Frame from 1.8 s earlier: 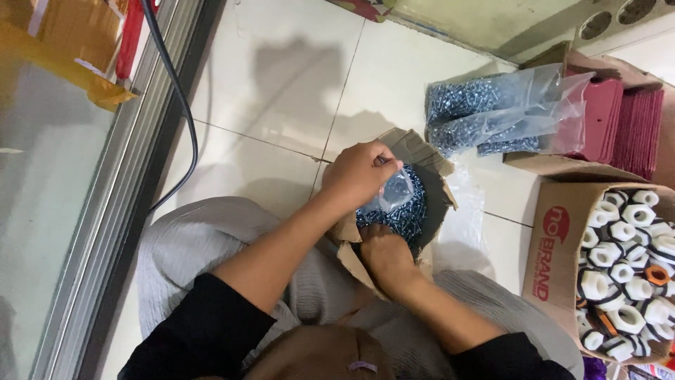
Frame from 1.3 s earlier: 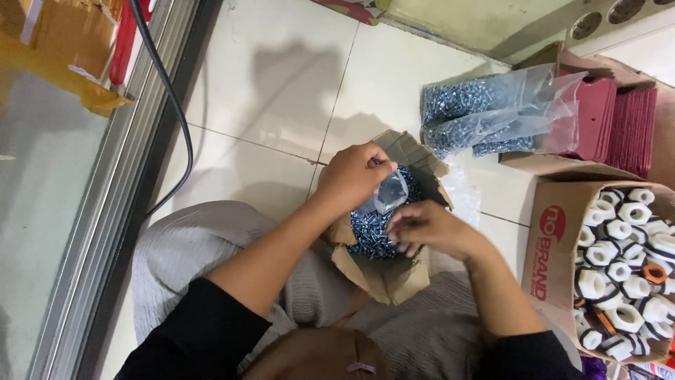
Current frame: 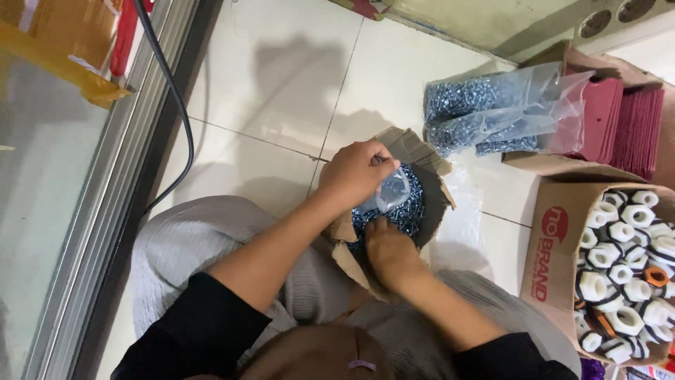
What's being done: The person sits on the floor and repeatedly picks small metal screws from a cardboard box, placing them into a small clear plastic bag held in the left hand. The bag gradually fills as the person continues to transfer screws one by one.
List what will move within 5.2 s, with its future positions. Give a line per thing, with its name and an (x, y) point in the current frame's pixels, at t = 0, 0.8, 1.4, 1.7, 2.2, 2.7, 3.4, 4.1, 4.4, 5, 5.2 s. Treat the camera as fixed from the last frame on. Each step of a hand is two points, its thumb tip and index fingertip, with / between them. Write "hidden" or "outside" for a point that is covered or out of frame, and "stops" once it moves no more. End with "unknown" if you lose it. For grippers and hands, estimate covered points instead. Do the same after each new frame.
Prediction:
small clear plastic bag: (391, 190) (391, 189) (390, 189) (390, 190) (379, 206) (376, 198) (381, 193) (386, 183) (385, 186) (391, 187) (390, 188)
handful of metal screws: hidden hidden (406, 234) (436, 201) hidden hidden hidden hidden hidden (433, 176) (427, 179)
left hand: (393, 165)/(393, 168) (392, 167)/(393, 168) (395, 165)/(394, 166) (393, 164)/(392, 167) (387, 174)/(385, 178) (381, 189)/(372, 175) (369, 177)/(366, 181) (374, 165)/(371, 170) stops
right hand: (377, 243)/(375, 236) (381, 241)/(382, 245) (407, 234)/(392, 237) (421, 200)/(419, 202) (401, 199)/(387, 192) (385, 197)/(383, 187) (410, 182)/(407, 186) (409, 191)/(405, 188) (416, 192)/(404, 171) (433, 180)/(431, 148) (421, 180)/(415, 153)

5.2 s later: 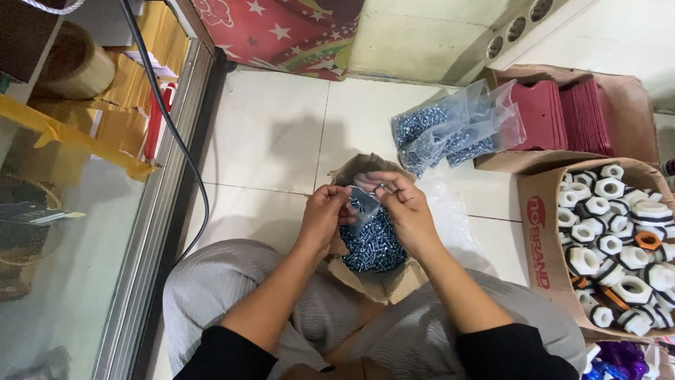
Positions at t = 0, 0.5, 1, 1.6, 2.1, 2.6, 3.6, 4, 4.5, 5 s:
handful of metal screws: hidden hidden hidden hidden hidden hidden hidden (379, 243) (393, 218) (389, 204)
right hand: (377, 191)/(368, 172) (378, 206)/(374, 184) (369, 257)/(375, 254) (380, 260)/(380, 259) (395, 210)/(392, 199) (382, 230)/(375, 222) (352, 257)/(358, 262) (374, 252)/(371, 247) (387, 211)/(380, 209) (385, 194)/(381, 184)

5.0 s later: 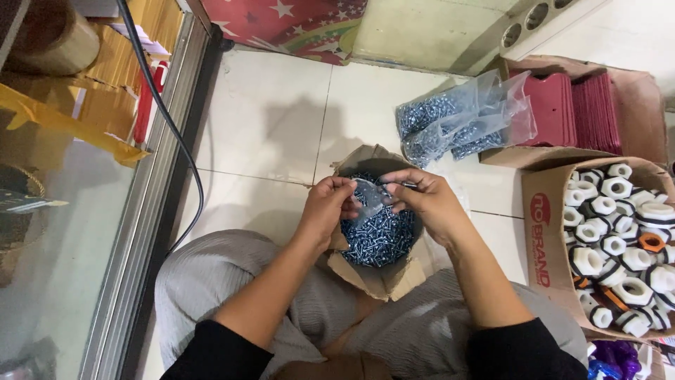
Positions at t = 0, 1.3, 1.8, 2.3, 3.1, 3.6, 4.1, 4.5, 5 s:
handful of metal screws: (392, 197) (389, 186) (392, 184) (407, 190) (404, 195) (407, 185) hidden hidden hidden
right hand: (389, 188)/(385, 177) (384, 191)/(373, 172) (378, 196)/(385, 183) (407, 186)/(395, 172) (403, 180)/(386, 171) (408, 197)/(395, 170) (384, 177)/(379, 172) (366, 178)/(365, 170) (380, 173)/(372, 158)

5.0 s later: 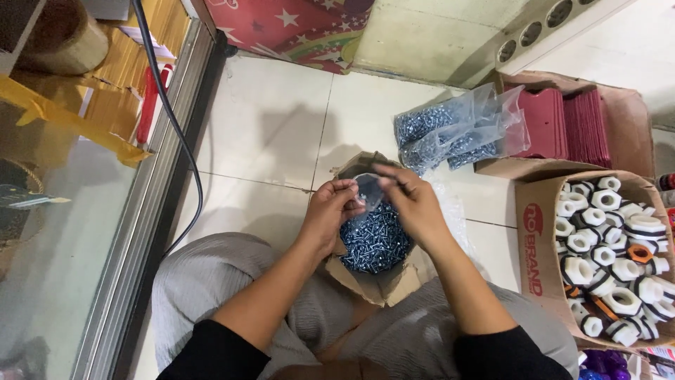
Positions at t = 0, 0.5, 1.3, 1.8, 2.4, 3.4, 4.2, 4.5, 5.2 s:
handful of metal screws: hidden hidden hidden hidden (377, 249) (392, 198) (401, 185) (407, 202) (403, 194)
right hand: (381, 180)/(373, 165) (383, 234)/(380, 227) (374, 256)/(375, 259) (375, 254)/(376, 261) (373, 252)/(370, 248) (391, 191)/(383, 185) (392, 195)/(387, 172) (405, 198)/(391, 185) (382, 179)/(376, 181)

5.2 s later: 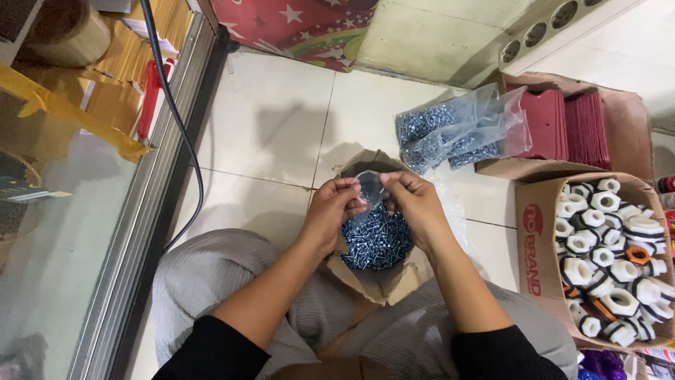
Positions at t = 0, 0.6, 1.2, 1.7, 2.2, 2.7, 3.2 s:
handful of metal screws: hidden hidden hidden hidden hidden (378, 247) (394, 203)
right hand: (384, 177)/(379, 180) (402, 188)/(390, 160) (388, 197)/(384, 189) (338, 260)/(339, 259) (367, 258)/(366, 261) (378, 252)/(369, 247) (395, 203)/(389, 192)

